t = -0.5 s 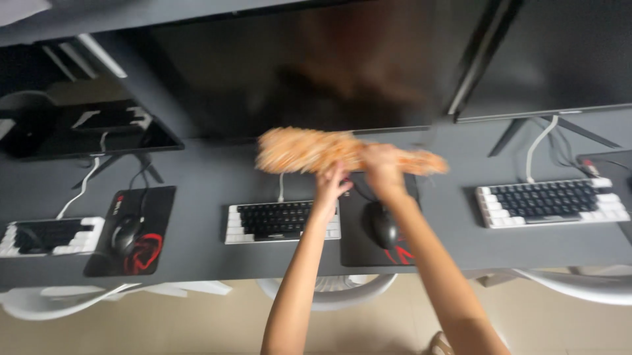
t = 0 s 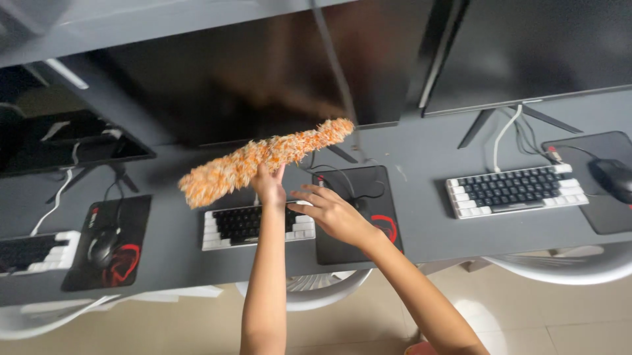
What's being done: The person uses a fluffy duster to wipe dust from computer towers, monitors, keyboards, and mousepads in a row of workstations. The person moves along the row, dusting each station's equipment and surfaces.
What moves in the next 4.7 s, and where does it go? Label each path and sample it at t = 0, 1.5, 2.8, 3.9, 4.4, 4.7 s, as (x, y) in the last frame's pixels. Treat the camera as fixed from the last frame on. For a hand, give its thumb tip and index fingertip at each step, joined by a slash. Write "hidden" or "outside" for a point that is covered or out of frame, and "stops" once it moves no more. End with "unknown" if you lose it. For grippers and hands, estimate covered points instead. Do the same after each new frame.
orange fluffy duster: (267, 160) (421, 129) (337, 156) (461, 268) outside outside
black headset cable: (336, 71) (269, 69) (367, 78) (211, 147) stops
left hand: (261, 163)/(263, 160) (357, 150)/(361, 148) (282, 182)/(281, 175) (465, 273)/(443, 253) outside/(470, 344) outside
right hand: (314, 218)/(291, 206) (424, 134)/(415, 122) (337, 160)/(327, 150) (472, 292)/(482, 253) outside outside

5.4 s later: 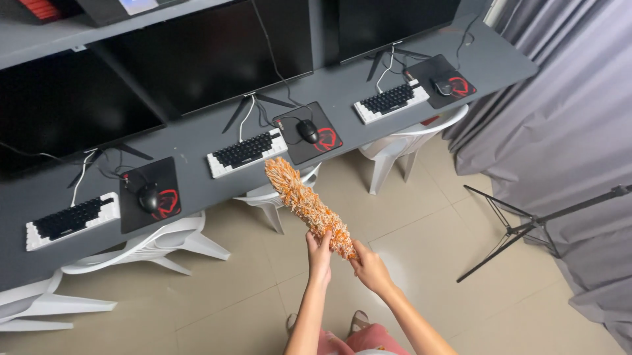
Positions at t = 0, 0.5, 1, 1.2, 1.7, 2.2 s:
orange fluffy duster: (321, 219) (306, 209) (214, 164) (184, 154) (127, 126) (143, 92)
black headset cable: (269, 49) (269, 49) (269, 49) (269, 49) (269, 49) (191, 32)
left hand: (328, 232)/(319, 225) (309, 219)/(301, 210) (237, 178)/(226, 169) (197, 167)/(189, 159) (170, 134)/(161, 127) (165, 107)/(167, 108)
right hand: (352, 259)/(350, 240) (327, 231)/(321, 240) (239, 189)/(242, 183) (225, 155)/(222, 154) (193, 113)/(191, 108) (185, 94)/(160, 79)

